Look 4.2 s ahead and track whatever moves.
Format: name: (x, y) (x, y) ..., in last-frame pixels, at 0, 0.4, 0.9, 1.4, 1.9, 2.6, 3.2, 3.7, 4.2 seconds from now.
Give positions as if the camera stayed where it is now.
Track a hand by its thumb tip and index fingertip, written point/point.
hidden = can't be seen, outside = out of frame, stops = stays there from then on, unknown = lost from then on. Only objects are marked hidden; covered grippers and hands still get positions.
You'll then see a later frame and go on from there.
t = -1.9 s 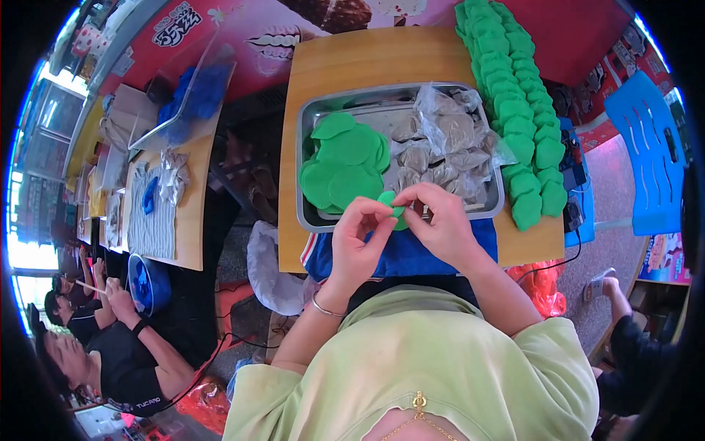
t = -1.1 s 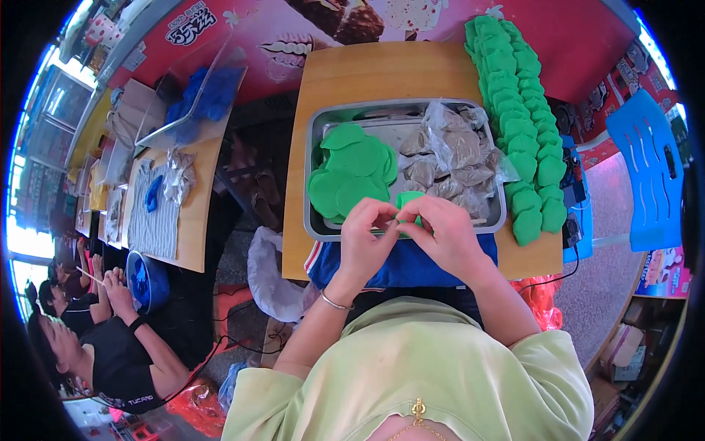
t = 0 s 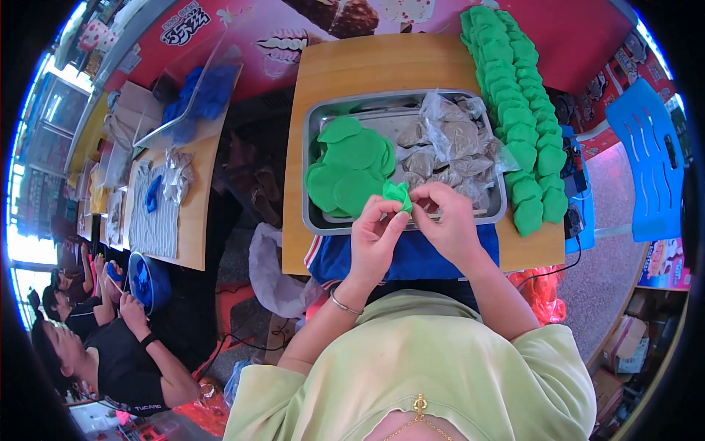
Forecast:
green fabric piece: (397, 195) (399, 198) (402, 202) (399, 196) (402, 180) (397, 177) (406, 176) (410, 180) (405, 173)
left hand: (408, 215)/(406, 208) (399, 213)/(389, 212) (399, 208)/(399, 204) (407, 208)/(400, 212) (399, 189)/(396, 184) (395, 189)/(394, 185) (396, 187)/(395, 184) (402, 195)/(402, 197) (396, 189)/(391, 186)
right hand: (416, 205)/(417, 193) (419, 207)/(422, 202) (402, 219)/(415, 202) (414, 196)/(415, 181) (410, 196)/(410, 186) (409, 188)/(415, 173) (411, 188)/(426, 161) stops

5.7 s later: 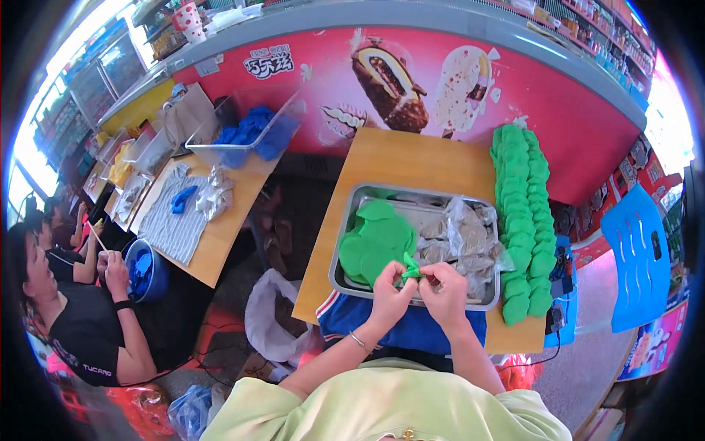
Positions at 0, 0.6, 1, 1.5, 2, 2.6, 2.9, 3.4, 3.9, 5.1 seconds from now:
green fabric piece: (411, 270) (422, 274) (416, 278) (421, 282) (415, 300) (428, 306) (427, 310) (419, 298) (414, 301) (411, 309)
left hand: (417, 275)/(411, 273) (426, 281)/(424, 280) (418, 276)/(415, 270) (421, 284)/(423, 282) (415, 295)/(408, 301) (432, 312)/(424, 301) (429, 310)/(424, 302) (414, 290)/(415, 293) (411, 302)/(412, 300) (404, 302)/(412, 303)
right hand: (426, 278)/(427, 269) (437, 270)/(440, 263) (431, 281)/(430, 275) (431, 278)/(437, 274) (427, 292)/(434, 286) (437, 297)/(442, 291) (438, 301)/(442, 294) (437, 301)/(445, 294) (439, 300)/(443, 292) (426, 313)/(431, 310)

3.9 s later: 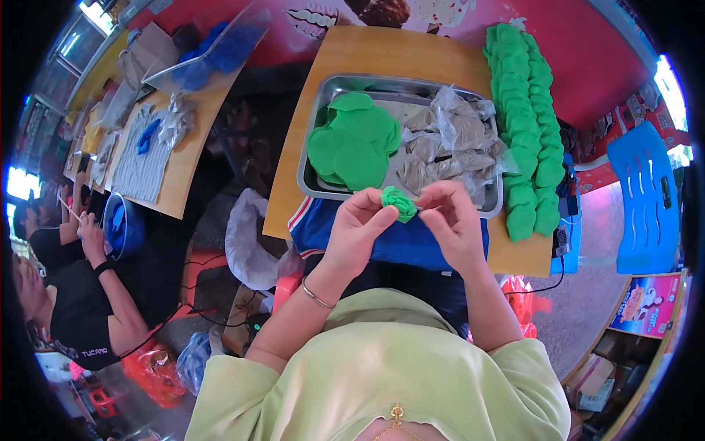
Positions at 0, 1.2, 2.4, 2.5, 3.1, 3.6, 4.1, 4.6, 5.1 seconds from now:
green fabric piece: (399, 204) (396, 215) (411, 224) (411, 224) (404, 226) (400, 224) (402, 224) (413, 222) (416, 218)
left hand: (395, 205)/(395, 203) (386, 206)/(397, 207) (416, 234)/(408, 227) (416, 235)/(410, 229) (406, 221)/(414, 220) (392, 216)/(408, 209) (396, 218)/(410, 207) (413, 240)/(418, 219) (405, 227)/(412, 216)
right hand: (430, 203)/(435, 194) (416, 221)/(422, 217) (422, 212)/(425, 210) (424, 209)/(426, 208) (423, 209)/(425, 211) (417, 213)/(421, 208) (418, 209)/(422, 207) (428, 203)/(432, 206) (437, 194)/(438, 199)

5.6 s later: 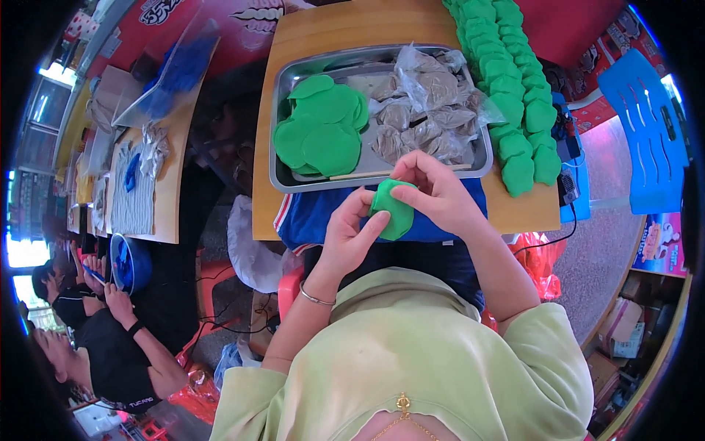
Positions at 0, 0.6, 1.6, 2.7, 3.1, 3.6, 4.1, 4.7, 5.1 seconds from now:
green fabric piece: (392, 209) (380, 199) (384, 217) (404, 229) (353, 215) (331, 209) (315, 214) (333, 226) (334, 229)
wooden stick: (386, 173) (386, 173) (386, 173) (386, 173) (393, 173) (389, 185) (388, 195) (382, 211) (384, 214)
left hand: (388, 212)/(388, 202) (360, 196)/(343, 174) (379, 208)/(365, 184) (388, 222)/(383, 202) (328, 208)/(339, 190) (299, 191)/(322, 176) (283, 192)/(308, 176) (331, 204)/(348, 190) (320, 208)/(347, 181)
right hand: (400, 184)/(400, 173) (401, 197)/(390, 159) (392, 200)/(403, 188) (409, 181)/(420, 177) (420, 176)/(424, 165) (454, 188)/(445, 174) (451, 194)/(443, 182) (426, 208)/(415, 195) (415, 224)/(404, 211)

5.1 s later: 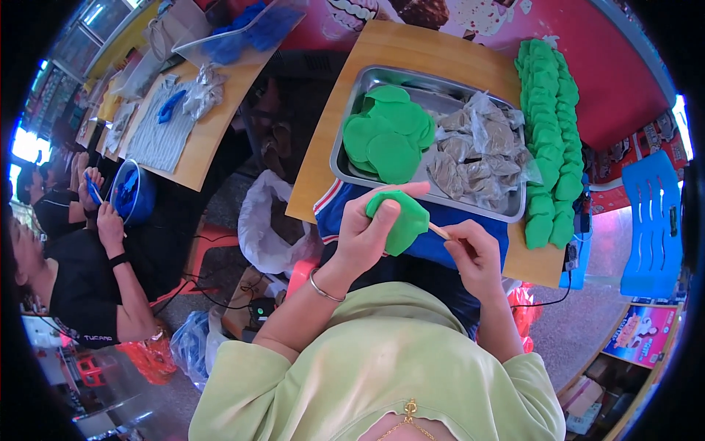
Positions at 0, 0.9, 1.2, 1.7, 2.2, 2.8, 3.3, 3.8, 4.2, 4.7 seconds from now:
green fabric piece: (400, 222) (401, 212) (395, 210) (400, 224) (407, 216) (423, 195) (419, 188) (425, 202) stops
left hand: (399, 198)/(422, 184) (380, 189)/(414, 170) (371, 189)/(405, 167) (412, 202)/(427, 196) (383, 182)/(409, 152) (396, 199)/(400, 187) (396, 197)/(401, 186) (405, 203)/(411, 197) stops

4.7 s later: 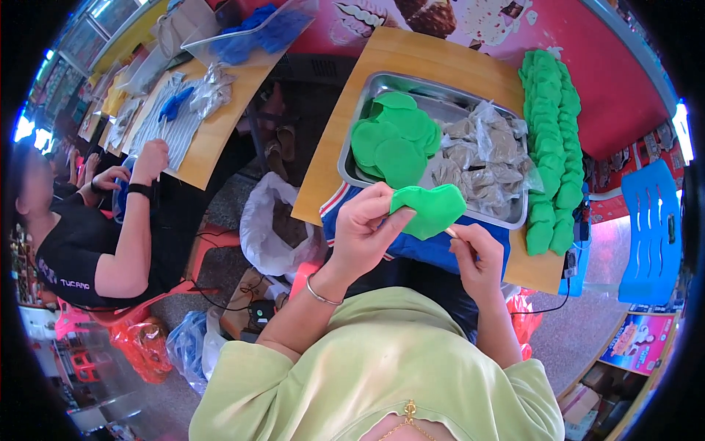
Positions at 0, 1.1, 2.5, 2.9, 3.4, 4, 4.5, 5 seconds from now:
green fabric piece: (430, 209) (435, 192) (420, 210) (425, 216) (420, 210) (416, 207) (338, 180) (325, 183)
wooden stick: (448, 230) (462, 215) (446, 230) (453, 231) (451, 231) (450, 217) (462, 174) (452, 182)
left hand: (412, 210)/(417, 198) (409, 203)/(399, 220) (409, 208)/(414, 198) (414, 215)/(417, 206) (408, 208)/(417, 202) (398, 195)/(404, 205) (318, 169)/(333, 160) (313, 176)/(326, 173)
right hand: (458, 237)/(451, 227) (466, 234)/(455, 224) (460, 238)/(452, 227) (460, 238)/(453, 228) (460, 238)/(453, 230) (462, 237)/(452, 228) (494, 205)/(490, 181) (487, 206)/(486, 194)

